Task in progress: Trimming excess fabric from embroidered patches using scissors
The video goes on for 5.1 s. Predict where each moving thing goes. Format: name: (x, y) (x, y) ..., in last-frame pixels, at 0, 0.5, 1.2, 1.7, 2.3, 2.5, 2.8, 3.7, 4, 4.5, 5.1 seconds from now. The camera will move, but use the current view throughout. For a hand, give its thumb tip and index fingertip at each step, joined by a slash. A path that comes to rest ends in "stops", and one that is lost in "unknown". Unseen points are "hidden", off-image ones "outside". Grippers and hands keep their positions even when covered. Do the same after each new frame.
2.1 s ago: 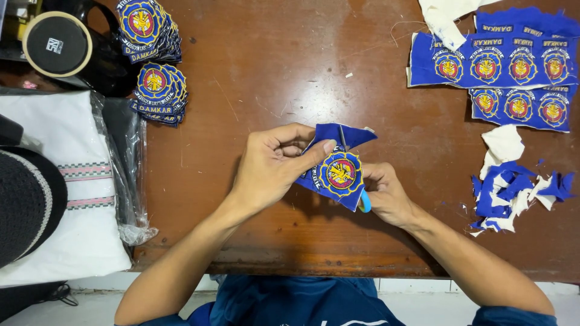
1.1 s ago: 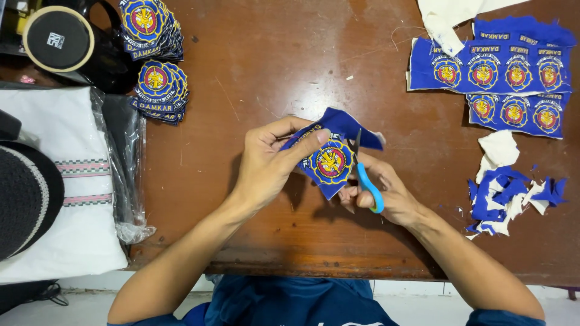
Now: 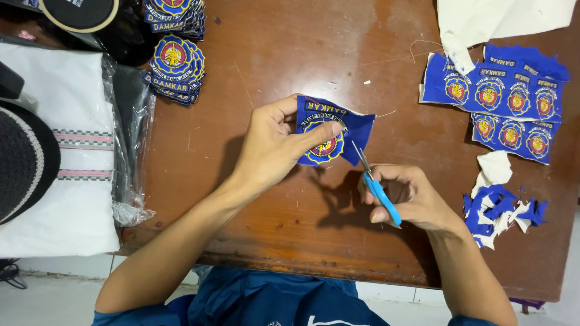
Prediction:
blue embroidered DAMKAR patch: (324, 132) (330, 139) (337, 143) (337, 144) (337, 145) (337, 144) (336, 143) (334, 144) (335, 147) (335, 147) (341, 146)
left hand: (339, 128)/(335, 115) (347, 141)/(344, 129) (352, 142)/(351, 129) (352, 141)/(350, 128) (351, 142)/(349, 127) (350, 142)/(348, 128) (351, 140)/(348, 127) (350, 141)/(347, 129) (350, 145)/(346, 130) (351, 147)/(345, 121) (355, 145)/(339, 109)
right hand: (371, 218)/(372, 203) (366, 208)/(363, 199) (365, 208)/(369, 198) (364, 207)/(366, 198) (364, 208)/(363, 198) (363, 207)/(363, 198) (361, 206)/(363, 197) (355, 206)/(362, 198) (359, 210)/(360, 197) (358, 208)/(361, 200) (358, 205)/(364, 199)

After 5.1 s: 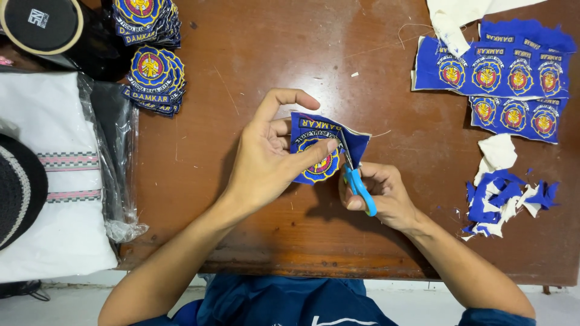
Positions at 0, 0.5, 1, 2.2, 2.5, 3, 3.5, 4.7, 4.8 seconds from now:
blue embroidered DAMKAR patch: (320, 149) (320, 149) (321, 147) (321, 153) (319, 153) (316, 156) (314, 157) (309, 159) (309, 159)
left hand: (335, 147)/(315, 110) (332, 148)/(348, 128) (332, 151)/(346, 137) (334, 161)/(350, 122) (328, 161)/(349, 124) (326, 166)/(352, 128) (327, 170)/(351, 132) (323, 174)/(350, 136) (327, 170)/(349, 136)

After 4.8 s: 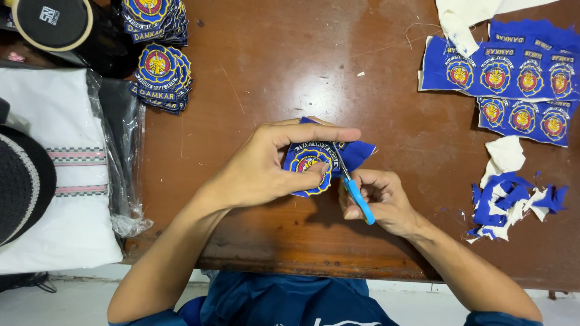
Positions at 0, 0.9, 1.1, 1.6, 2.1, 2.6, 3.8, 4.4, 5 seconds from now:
blue embroidered DAMKAR patch: (313, 158) (313, 160) (316, 160) (320, 155) (322, 154) (325, 154) (328, 156) (318, 141) (341, 147)
blue-handled scissors: (350, 183) (348, 184) (352, 182) (355, 181) (354, 182) (354, 181) (357, 184) (351, 181) (363, 173)
left hand: (330, 170)/(353, 136) (321, 179)/(352, 141) (332, 175)/(354, 130) (333, 167)/(353, 128) (337, 165)/(358, 127) (336, 167)/(360, 128) (343, 167)/(363, 129) (329, 153)/(345, 104) (350, 162)/(351, 110)
right hand: (346, 215)/(361, 206) (346, 216)/(358, 208) (349, 214)/(361, 204) (353, 213)/(363, 203) (351, 213)/(362, 205) (350, 211)/(367, 203) (360, 218)/(358, 209) (352, 218)/(353, 205) (364, 207)/(351, 196)

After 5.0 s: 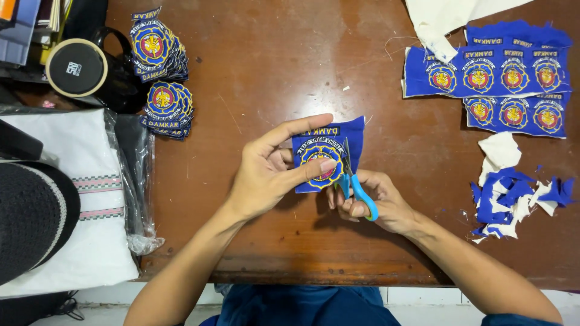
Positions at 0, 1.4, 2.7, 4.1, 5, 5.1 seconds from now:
blue embroidered DAMKAR patch: (321, 156) (319, 168) (321, 173) (325, 182) (321, 178) (320, 176)
left hand: (330, 169)/(328, 122) (326, 152)/(322, 144) (329, 156)/(324, 151) (333, 162)/(331, 155) stops
right hand: (352, 210)/(343, 202) (332, 211)/(340, 196) (333, 210)/(341, 199) (334, 210)/(336, 192) (337, 209)/(342, 198) (335, 206)/(345, 198)

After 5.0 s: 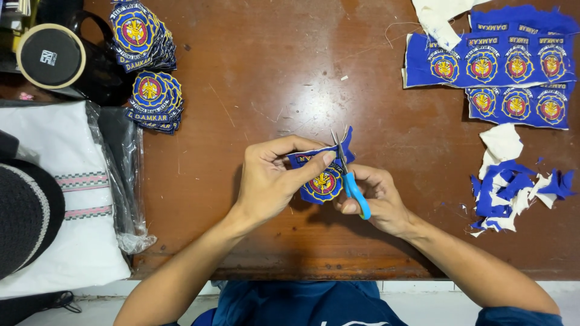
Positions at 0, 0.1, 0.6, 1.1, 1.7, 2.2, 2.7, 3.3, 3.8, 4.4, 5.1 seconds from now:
blue embroidered DAMKAR patch: (320, 175) (318, 173) (312, 163) (284, 142) (275, 118) (284, 130) (291, 136) (293, 139) stops
blue-handled scissors: (349, 178) (348, 176) (360, 152) (362, 147) (341, 162) (338, 178) (340, 181) stops
left hand: (333, 160)/(331, 150) (332, 159)/(330, 149) (323, 141)/(319, 130) (305, 138)/(300, 126) (295, 131)/(278, 116) (309, 139)/(298, 128) (313, 146)/(301, 131) (314, 148)/(302, 132) stops
right hand: (336, 206)/(341, 194) (334, 203)/(343, 194) (343, 175)/(354, 176) (344, 168)/(361, 156) (333, 192)/(340, 182) (332, 209)/(336, 195) (334, 210)/(340, 197) (330, 209)/(335, 198) stops

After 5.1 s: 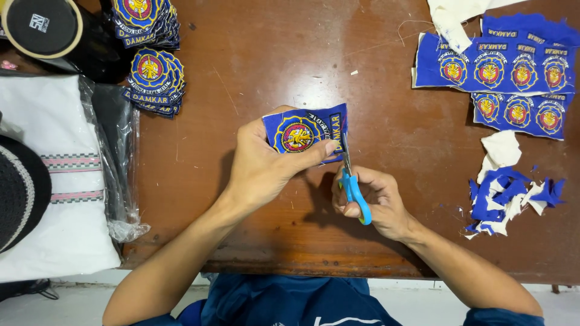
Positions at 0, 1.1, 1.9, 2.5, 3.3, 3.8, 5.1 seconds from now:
left hand: (329, 145)/(318, 126) (333, 147)/(323, 129) (333, 139)/(326, 131) (333, 143)/(327, 137) (333, 146)/(327, 141) (336, 147)/(329, 142) (327, 146)/(322, 140)
right hand: (338, 208)/(339, 198) (337, 210)/(337, 195) (343, 208)/(337, 194) (340, 209)/(341, 200) (339, 208)/(345, 203) (338, 209)/(346, 204) (341, 209)/(332, 185)

